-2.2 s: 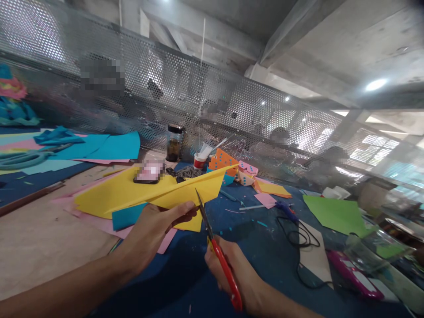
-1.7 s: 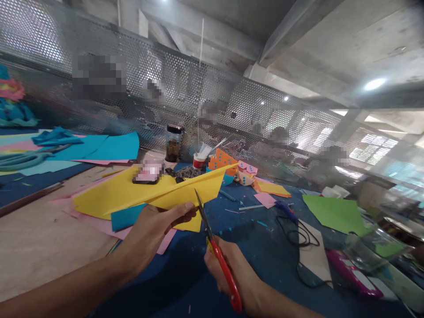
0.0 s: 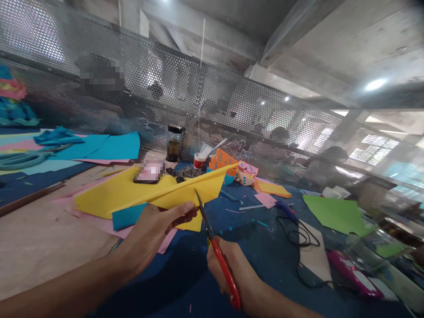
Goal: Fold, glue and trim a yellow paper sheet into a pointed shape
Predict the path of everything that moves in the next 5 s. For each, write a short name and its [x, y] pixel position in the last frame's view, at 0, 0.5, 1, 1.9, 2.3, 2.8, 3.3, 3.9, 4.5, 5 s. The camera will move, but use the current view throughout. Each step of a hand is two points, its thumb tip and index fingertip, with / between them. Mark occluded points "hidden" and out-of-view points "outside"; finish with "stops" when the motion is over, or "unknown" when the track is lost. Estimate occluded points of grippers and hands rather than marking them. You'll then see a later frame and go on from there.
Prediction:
folded pointed yellow paper: [191, 191] [191, 191] [191, 191] [186, 186] [180, 189] [193, 199] [199, 212] [201, 213] [200, 213] [204, 219]
scissors with red and yellow handles: [215, 245] [215, 245] [215, 245] [217, 245] [254, 229] [272, 240] stops
left hand: [202, 202]/[198, 202] [203, 203]/[198, 203] [203, 202]/[198, 203] [192, 194]/[188, 195] [192, 198]/[190, 197] [202, 215]/[198, 213] [206, 227]/[199, 222] [203, 229]/[197, 227] [207, 230]/[199, 229] [206, 234]/[198, 234]
right hand: [208, 233]/[219, 266] [209, 238]/[219, 266] [210, 240]/[218, 265] [205, 253]/[214, 266] [249, 238]/[253, 235] [241, 224]/[243, 213] [213, 221]/[216, 222] [216, 219]/[216, 219] [217, 216]/[218, 218] [232, 204]/[232, 215]

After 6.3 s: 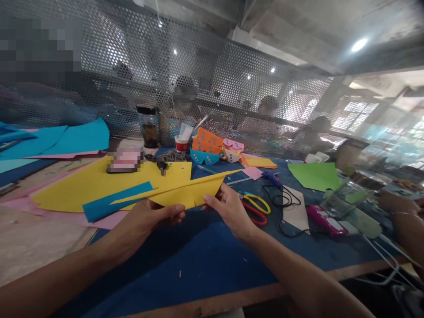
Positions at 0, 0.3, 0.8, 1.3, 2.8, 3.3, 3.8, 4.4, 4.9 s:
folded pointed yellow paper: [184, 194] [180, 190] [181, 196] [181, 236] [190, 226] stops
left hand: [189, 207]/[182, 208] [185, 201]/[179, 207] [190, 207]/[183, 217] [173, 280]/[169, 284] [186, 251]/[199, 246] [188, 253]/[198, 246] stops
right hand: [196, 196]/[203, 189] [202, 191]/[214, 186] [200, 203]/[199, 203] [199, 236]/[203, 235] [204, 231]/[206, 239] [207, 231]/[208, 238] stops

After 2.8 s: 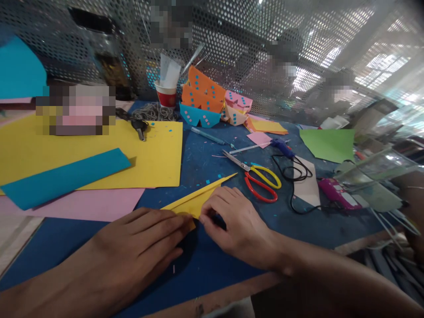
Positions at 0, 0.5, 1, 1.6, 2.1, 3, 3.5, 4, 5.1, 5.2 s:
right hand: [201, 212]/[205, 220] [206, 211]/[207, 220] [206, 210]/[207, 220] [206, 210]/[206, 220] [206, 210]/[206, 220] [206, 211]/[206, 218] [207, 211]/[207, 219] [217, 204]/[208, 214] [213, 213]/[205, 222] [212, 213]/[205, 223]

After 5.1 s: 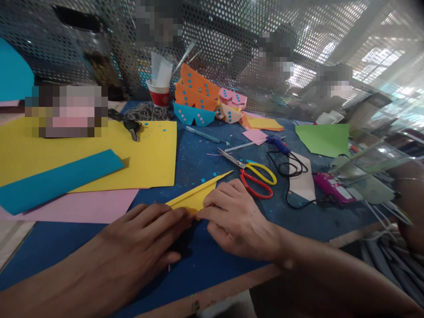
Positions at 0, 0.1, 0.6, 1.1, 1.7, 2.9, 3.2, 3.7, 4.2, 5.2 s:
left hand: [178, 248]/[195, 225] [178, 248]/[194, 225] [176, 246]/[194, 226] [181, 249]/[194, 226] [178, 245]/[193, 227] [185, 255]/[194, 224] [183, 248]/[194, 220] [186, 242]/[193, 221] [185, 247]/[194, 221] [183, 242]/[193, 219]
right hand: [208, 211]/[200, 221] [207, 211]/[200, 221] [200, 217]/[203, 224] [202, 220]/[202, 225] [202, 226]/[203, 231] [204, 217]/[200, 220] [201, 218]/[202, 223] [204, 217]/[205, 224] [204, 214]/[202, 219] [202, 220]/[202, 227]

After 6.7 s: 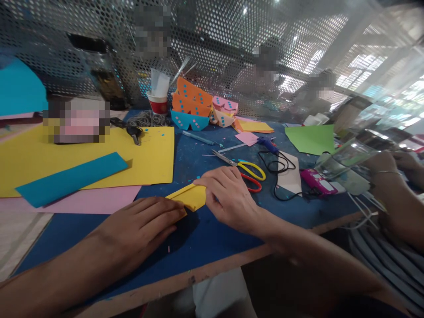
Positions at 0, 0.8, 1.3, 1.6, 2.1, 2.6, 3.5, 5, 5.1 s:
folded pointed yellow paper: [186, 198] [185, 205] [200, 194] [205, 199] [205, 202] [206, 204] [205, 207] [206, 211] [206, 211]
left hand: [171, 224]/[186, 217] [161, 227]/[182, 225] [167, 214]/[180, 208] [185, 209]/[189, 202] [190, 205]/[190, 203] [189, 201]/[189, 205] [187, 196]/[186, 203] [170, 193]/[184, 198] [169, 199]/[184, 203]
right hand: [208, 187]/[192, 186] [211, 193]/[204, 195] [220, 195]/[217, 196] [220, 200]/[217, 200] [217, 202]/[217, 205] [209, 189]/[206, 195] [194, 193]/[195, 197] [196, 198]/[202, 202] [197, 197]/[201, 202]

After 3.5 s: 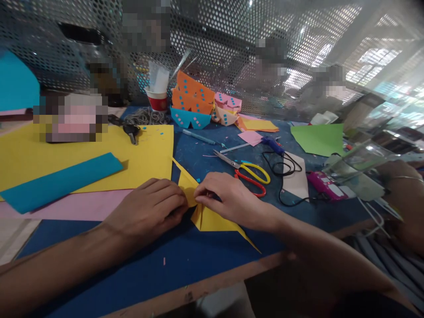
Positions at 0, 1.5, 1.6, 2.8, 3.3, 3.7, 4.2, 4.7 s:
left hand: [186, 202]/[185, 207] [168, 198]/[183, 203] [166, 204]/[183, 208] [167, 204]/[182, 209] [163, 207]/[183, 208] [161, 209]/[184, 207] [160, 211]/[188, 207] [162, 214]/[189, 208]
right hand: [194, 197]/[195, 201] [196, 201]/[202, 206] [197, 200]/[201, 206] [187, 203]/[193, 205] [189, 202]/[194, 205] [187, 202]/[195, 204] [192, 192]/[197, 200] [193, 199]/[199, 201]

